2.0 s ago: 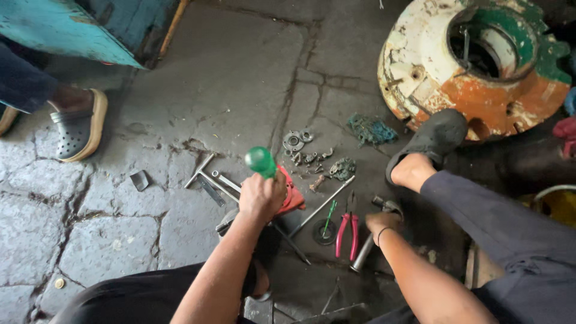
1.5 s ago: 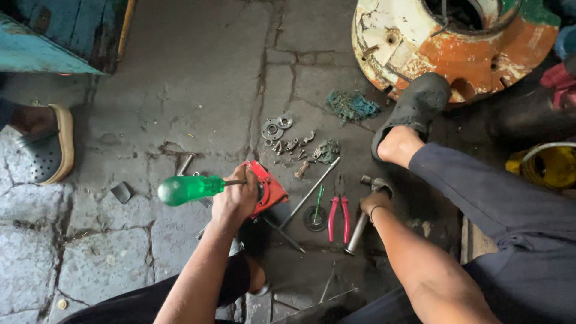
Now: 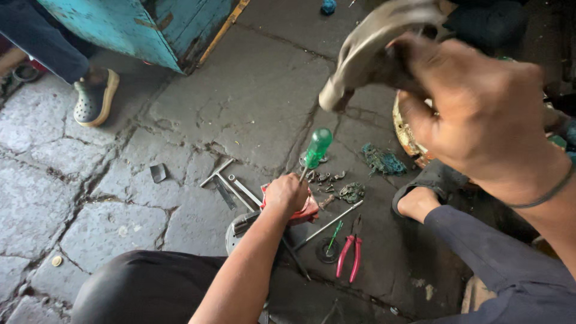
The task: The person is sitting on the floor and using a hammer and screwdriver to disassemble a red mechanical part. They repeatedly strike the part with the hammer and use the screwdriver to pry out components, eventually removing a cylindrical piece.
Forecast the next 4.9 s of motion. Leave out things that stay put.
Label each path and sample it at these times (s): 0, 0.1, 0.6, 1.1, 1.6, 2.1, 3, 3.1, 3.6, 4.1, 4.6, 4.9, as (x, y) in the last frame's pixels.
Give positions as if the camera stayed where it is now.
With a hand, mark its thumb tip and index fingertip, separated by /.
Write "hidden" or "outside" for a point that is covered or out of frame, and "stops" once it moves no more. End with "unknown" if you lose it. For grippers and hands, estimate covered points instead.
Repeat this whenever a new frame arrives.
steel claw hammer: (428, 63) (431, 76) (421, 109) (435, 102) (435, 87) (431, 69) (424, 53) (413, 103) (413, 104) (414, 92) (409, 93) (390, 148)
right hand: (400, 99)/(390, 41) (395, 95)/(382, 42) (399, 110)/(370, 74) (404, 98)/(374, 64) (400, 95)/(388, 52) (400, 91)/(403, 36) (390, 97)/(376, 66) (387, 104)/(363, 75) (388, 111)/(372, 87) (390, 100)/(362, 68) (390, 109)/(384, 74) (377, 149)/(383, 141)

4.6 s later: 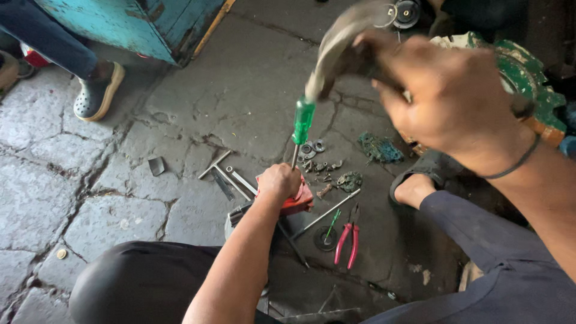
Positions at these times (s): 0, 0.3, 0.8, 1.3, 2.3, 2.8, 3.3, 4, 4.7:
large green-handled screwdriver: (298, 144) (294, 151) (260, 172) (329, 145) (347, 147) (336, 154) (310, 163) (326, 156) (310, 171)
steel claw hammer: (400, 72) (386, 131) (367, 242) (365, 226) stops
red gearbox housing: (290, 195) (288, 195) (288, 190) (287, 182) (284, 180) (284, 178) (287, 185) stops
left hand: (295, 170)/(290, 177) (295, 171)/(289, 176) (288, 169)/(283, 172) (302, 191)/(283, 162) (283, 198)/(268, 161) (284, 198)/(268, 161) (302, 193)/(282, 162) (304, 193)/(280, 168) (300, 195)/(284, 169)
right hand: (382, 90)/(374, 53) (373, 133)/(380, 125) (363, 204)/(370, 204) (304, 137)/(304, 142) (352, 138)/(349, 150) (342, 157)/(339, 147) (294, 172)/(296, 169) (309, 153)/(319, 158) (292, 175)/(304, 177)

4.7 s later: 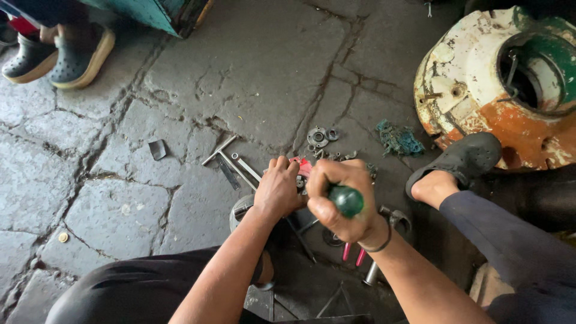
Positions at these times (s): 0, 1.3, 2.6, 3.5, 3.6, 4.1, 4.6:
large green-handled screwdriver: (335, 195) (276, 188) (305, 147) stops
steel claw hammer: (382, 247) (378, 239) (481, 36) (464, 119) (482, 110) (521, 21) (575, 26)
left hand: (311, 196)/(295, 166) (303, 168)/(295, 177) (302, 165)/(293, 169) (301, 163)/(293, 165) stops
right hand: (313, 201)/(326, 200) (375, 227)/(377, 232) (460, 91)/(478, 58) (461, 100)/(462, 89) (462, 99)/(463, 89) (475, 86)/(486, 68) (450, 92)/(461, 72)

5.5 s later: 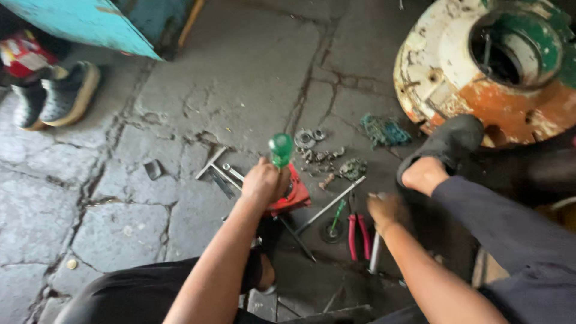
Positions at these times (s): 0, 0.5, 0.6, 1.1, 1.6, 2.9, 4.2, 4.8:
large green-handled screwdriver: (281, 159) (309, 148) (310, 142) (317, 130) (336, 122) (335, 130) (372, 161) (319, 205)
steel claw hammer: (378, 229) (361, 214) stops
left hand: (286, 172)/(277, 181) (297, 204)/(278, 160) (294, 209)/(275, 160) (293, 209)/(271, 163) (297, 220)/(278, 175) (302, 209)/(276, 174) (293, 196)/(272, 168) (295, 201)/(276, 170)
right hand: (363, 196)/(368, 193) (281, 144)/(292, 160) (302, 130)/(311, 152) (338, 83)/(345, 104) (359, 62)/(366, 83) (363, 70)/(361, 83) (381, 108)/(385, 116) (279, 187)/(298, 186)

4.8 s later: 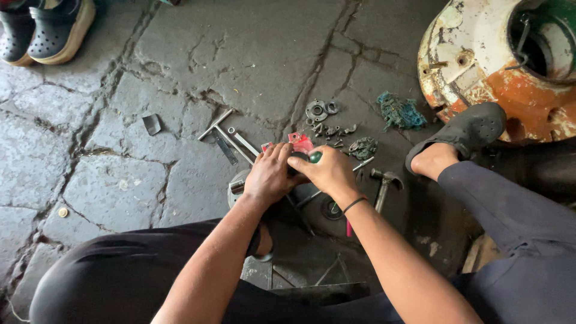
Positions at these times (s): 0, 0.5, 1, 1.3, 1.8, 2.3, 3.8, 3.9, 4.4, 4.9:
large green-handled screwdriver: (331, 184) (333, 189) (335, 190) (335, 190) (337, 189) (351, 170) (378, 199) (381, 203) (378, 197) (388, 221)
round black and metal seal ring: (298, 162) (296, 164) (299, 166) (301, 165) (300, 165) (324, 134) (351, 115) stops
left hand: (306, 178)/(289, 143) (303, 180)/(288, 150) (305, 179)/(293, 154) (304, 179)/(294, 151) (305, 183)/(300, 145) (308, 175)/(302, 149) (296, 174)/(292, 147) (292, 169)/(292, 147) (284, 162)/(263, 136) (269, 183)/(257, 155)
right hand: (292, 162)/(310, 162) (293, 164)/(305, 159) (294, 164)/(305, 157) (293, 165)/(300, 158) (302, 164)/(302, 158) (331, 140)/(329, 132) (360, 175)/(366, 172) (366, 181)/(372, 178) (359, 166)/(365, 161) (301, 150)/(301, 155)

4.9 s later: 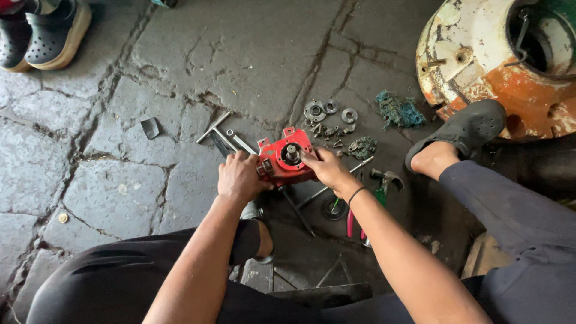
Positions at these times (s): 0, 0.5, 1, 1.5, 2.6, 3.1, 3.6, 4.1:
steel claw hammer: (377, 207) (377, 207) (377, 207) (384, 208) (495, 163) (447, 152) (451, 161) (441, 169)
red gearbox housing: (286, 159) (310, 167) (314, 169) (302, 166) (312, 174) (309, 149) (309, 152) (315, 154)
left hand: (270, 189)/(257, 160) (295, 185)/(283, 171) (291, 185)/(287, 174) (289, 191)/(277, 188) (306, 196)/(330, 186) (293, 183)/(287, 179) (301, 182)/(292, 177) (296, 183)/(289, 180)
right hand: (301, 155)/(301, 160) (365, 109)/(360, 123) (346, 137)/(344, 147) (371, 201)/(391, 203) (434, 154)/(438, 148) (395, 161)/(402, 162) (402, 167)/(409, 162) (395, 177)/(400, 174)

